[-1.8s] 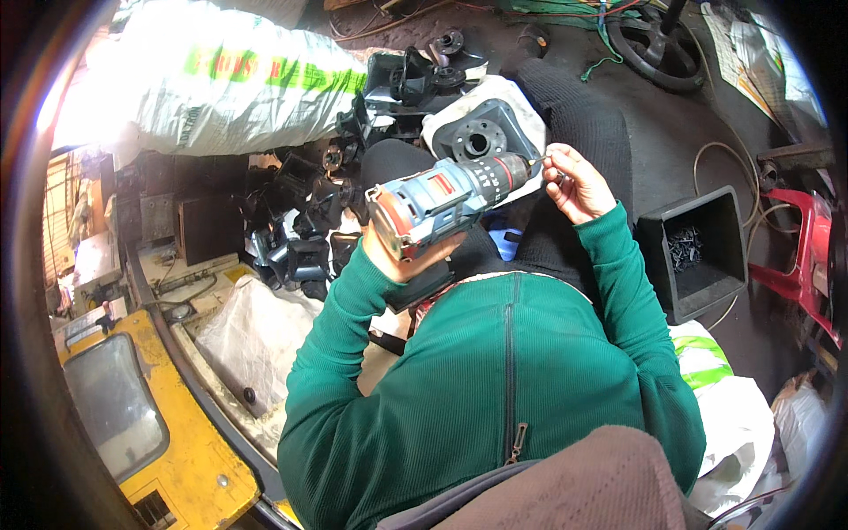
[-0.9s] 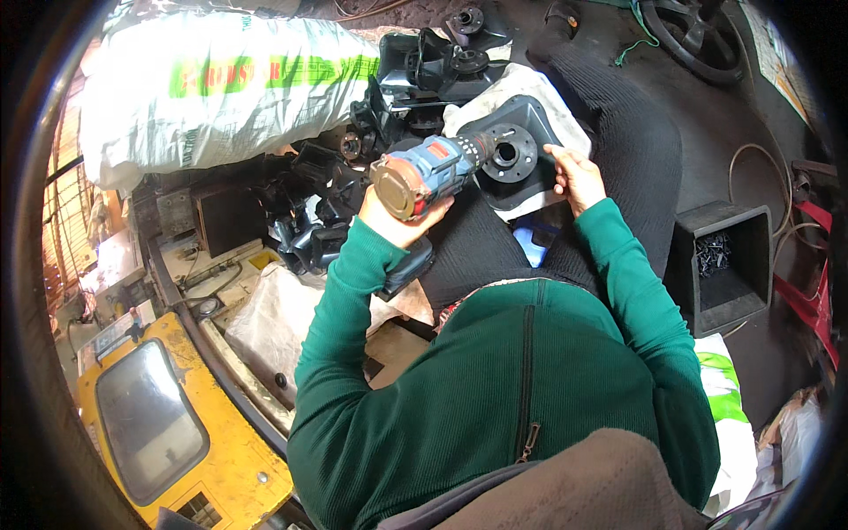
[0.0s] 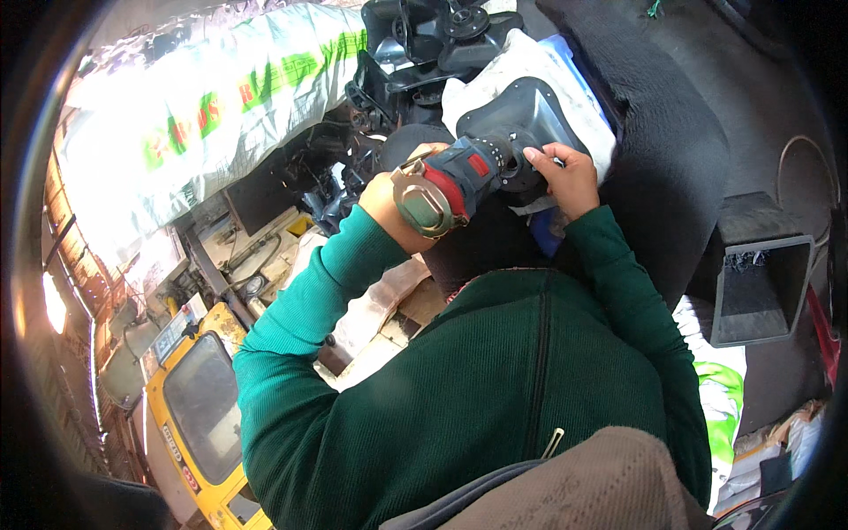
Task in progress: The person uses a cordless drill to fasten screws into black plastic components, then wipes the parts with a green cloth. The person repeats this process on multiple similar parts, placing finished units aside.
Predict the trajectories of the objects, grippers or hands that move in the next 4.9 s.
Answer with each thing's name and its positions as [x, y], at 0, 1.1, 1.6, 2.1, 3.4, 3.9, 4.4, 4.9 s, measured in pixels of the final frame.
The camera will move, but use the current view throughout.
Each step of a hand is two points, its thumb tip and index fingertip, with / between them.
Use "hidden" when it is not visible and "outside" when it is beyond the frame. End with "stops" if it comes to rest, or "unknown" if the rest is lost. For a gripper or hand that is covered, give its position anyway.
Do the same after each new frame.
blue and red cordless drill: [450, 184] [465, 297] stops
black plastic horn with flange: [523, 136] [455, 174] [351, 80] hidden hidden [385, 67] stops
black plastic square horn: hidden [406, 209] [406, 209] [412, 195] [356, 187] [543, 95] [541, 84] [531, 76]
open white sack with green stripe: [716, 391] [716, 391] [716, 391] [716, 391] [716, 391] [716, 391] [689, 424] [701, 396]
left hand: [445, 217]/[448, 162] [416, 242]/[402, 200] [365, 38]/[373, 42] [390, 196]/[392, 194] [345, 243]/[343, 233] [485, 115]/[484, 87] [489, 85]/[488, 71] [478, 72]/[478, 65]
right hand: [529, 154]/[538, 166] [520, 124]/[525, 122] [587, 144]/[572, 122] [616, 146]/[592, 130] [621, 189]/[610, 159] [661, 528]/[687, 475] outside [725, 436]/[725, 437]

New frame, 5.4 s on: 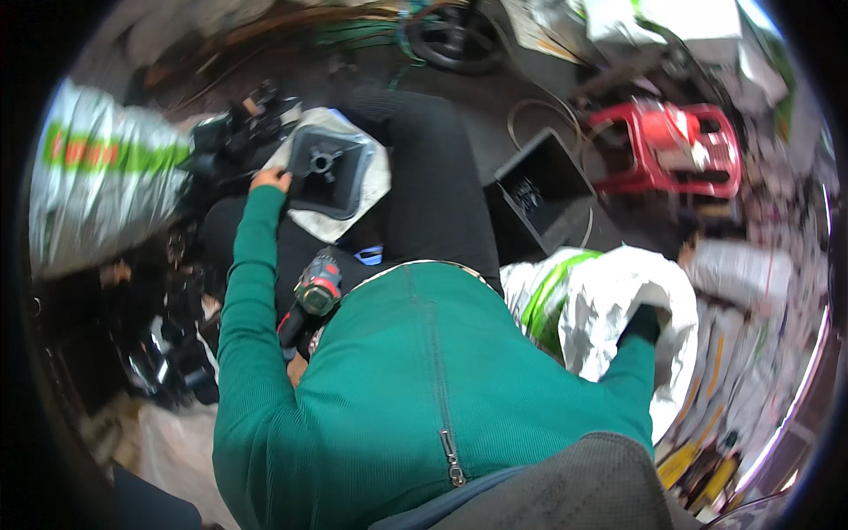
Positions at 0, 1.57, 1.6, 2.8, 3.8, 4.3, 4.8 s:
blue and red cordless drill: [314, 291] [322, 308] [323, 307] [283, 242] [284, 246] [288, 259] [292, 264]
open white sack with green stripe: [603, 325] [622, 256] stops
left hand: [286, 176]/[279, 170] [331, 326]/[311, 283] [331, 325]/[311, 282] [319, 268]/[285, 238] [313, 277]/[278, 245] [321, 287]/[274, 242] [312, 280]/[286, 240]
right hand: [637, 293]/[640, 295] [344, 164]/[356, 169] [343, 163]/[355, 167] [355, 168]/[328, 170] [345, 194]/[331, 202] [342, 179]/[329, 189] [338, 178]/[323, 185]

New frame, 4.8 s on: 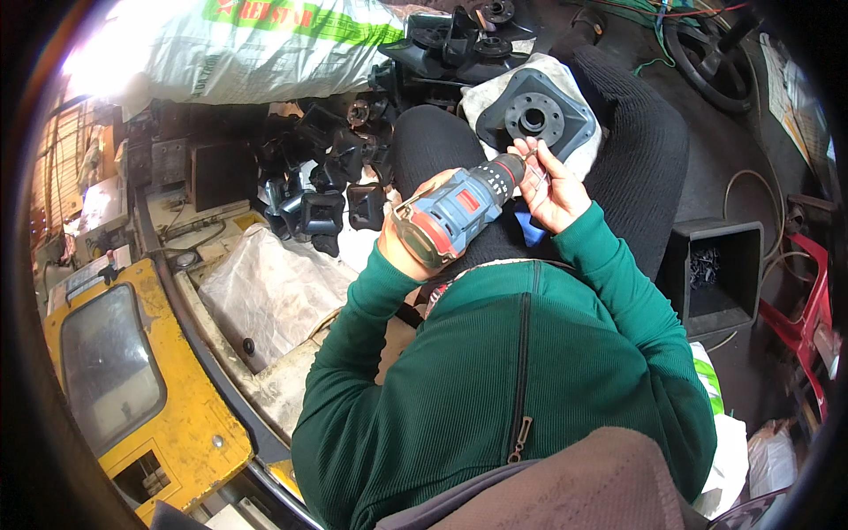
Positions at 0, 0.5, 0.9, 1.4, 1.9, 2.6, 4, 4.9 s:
blue and red cordless drill: [450, 216] [434, 190] [436, 167] [436, 155] [440, 135] [444, 120] [459, 171] [502, 195]
small screw: [529, 155] [512, 139] [515, 123] [514, 117] hidden hidden hidden hidden
left hand: [465, 231]/[460, 182] [453, 218]/[433, 180] [454, 196]/[441, 160] [452, 182]/[443, 147] [454, 171]/[439, 130] [450, 154]/[438, 116] [471, 208]/[462, 163] [514, 227]/[516, 170]
right hand: [545, 145]/[527, 144] [565, 143]/[549, 145] [546, 132]/[550, 148] [549, 133]/[553, 151] [529, 145]/[537, 163] [532, 141]/[534, 157] [569, 156]/[561, 142] [577, 151]/[557, 137]

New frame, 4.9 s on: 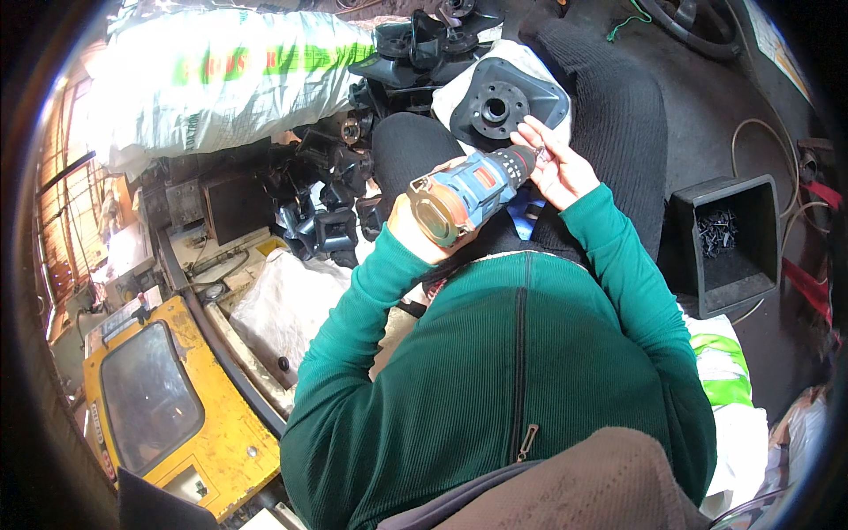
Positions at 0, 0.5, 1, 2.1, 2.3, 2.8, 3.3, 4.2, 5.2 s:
blue and red cordless drill: [464, 196] [466, 201] [426, 186] [434, 141] [443, 137] [427, 182] [458, 249] [471, 243] [471, 243]
round black flange with holes: [497, 109] [497, 109] [497, 109] [497, 112] [500, 110] [501, 110] [504, 111] [521, 113] [519, 115]
small screw: [541, 150] [536, 151] [502, 143] [505, 139] [506, 138] hidden hidden hidden hidden
left hand: [482, 225]/[473, 169] [481, 229]/[471, 172] [440, 214]/[434, 168] [435, 171]/[431, 145] [446, 164]/[437, 139] [429, 207]/[431, 157] [448, 274]/[455, 220] [530, 143]/[509, 80] [529, 138]/[513, 85]
right hand: [549, 132]/[527, 121] [543, 135]/[525, 136] [533, 143]/[520, 149] [520, 128]/[518, 140] [523, 123]/[522, 137] [509, 135]/[504, 155] [517, 138]/[518, 150] [562, 94]/[557, 105] [548, 94]/[546, 103]

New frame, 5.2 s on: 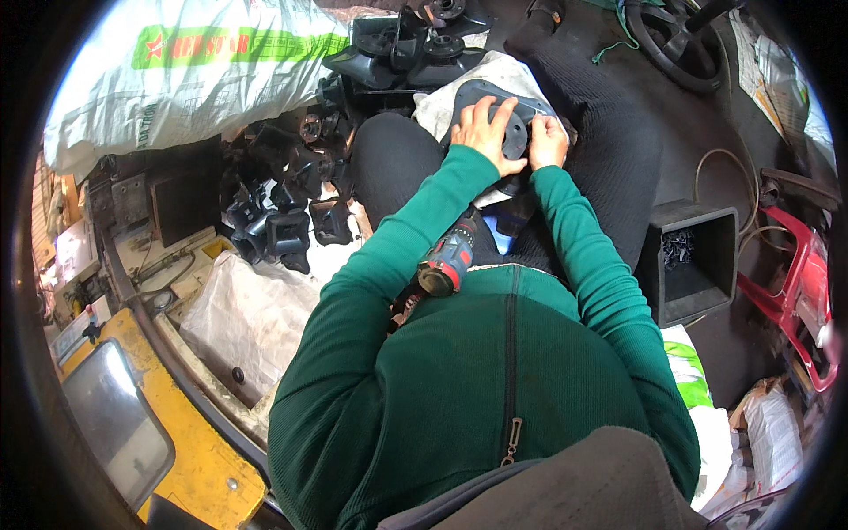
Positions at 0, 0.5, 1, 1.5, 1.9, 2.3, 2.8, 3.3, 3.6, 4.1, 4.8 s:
blue and red cordless drill: [448, 260] [448, 260] [448, 260] [441, 265] [420, 251] [443, 250] [439, 248] [439, 222] [440, 199] [451, 183] [452, 201]
round black flange with holes: [506, 134] [505, 133] [507, 133] [497, 135] [493, 135] [493, 135] [493, 135] [493, 135] [493, 135] [493, 136] [486, 142]
left hand: [514, 159]/[507, 105] [519, 154]/[509, 106] [519, 159]/[512, 108] [411, 289]/[419, 244] [425, 281]/[417, 233] [439, 270]/[434, 217] [437, 262]/[436, 216] [447, 250]/[443, 196] [448, 230]/[440, 182] [448, 211]/[448, 174] [452, 222]/[459, 174]
right hand: [535, 115]/[531, 123] [534, 117]/[532, 126] [536, 117]/[531, 125] [558, 124]/[547, 124] [545, 164]/[534, 161] [524, 167]/[502, 172] [518, 167]/[496, 171] [501, 163]/[482, 164] [497, 158]/[485, 160] [499, 169]/[494, 173] [475, 180]/[472, 185]

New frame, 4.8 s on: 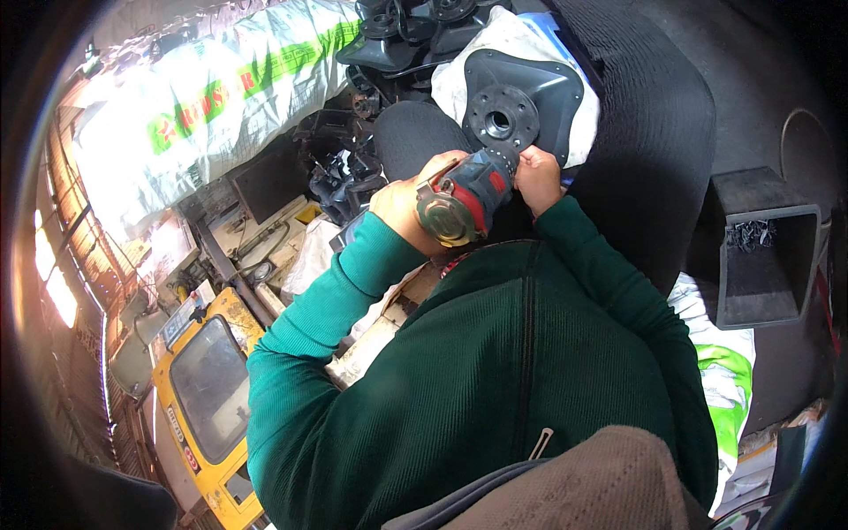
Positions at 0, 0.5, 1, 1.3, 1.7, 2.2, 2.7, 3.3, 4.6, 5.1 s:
blue and red cordless drill: [464, 196] [437, 189] [446, 231] [443, 233] [449, 230] [440, 212] [396, 174] [414, 135] [461, 222] [458, 222]
left hand: [457, 225]/[459, 173] [456, 227]/[444, 191] [459, 267]/[445, 228] [458, 266]/[441, 221] [448, 261]/[444, 217] [454, 257]/[440, 209] [420, 215]/[399, 176] [417, 171]/[406, 135] [463, 265]/[459, 224] [455, 264]/[448, 215]
right hand: [506, 155]/[504, 160] [524, 153]/[516, 147] [536, 157]/[530, 132] [537, 151]/[530, 130] [531, 154]/[522, 136] [529, 149]/[525, 129] [537, 129]/[542, 121] [528, 129]/[530, 128] [549, 180]/[556, 116] [548, 182]/[534, 125]

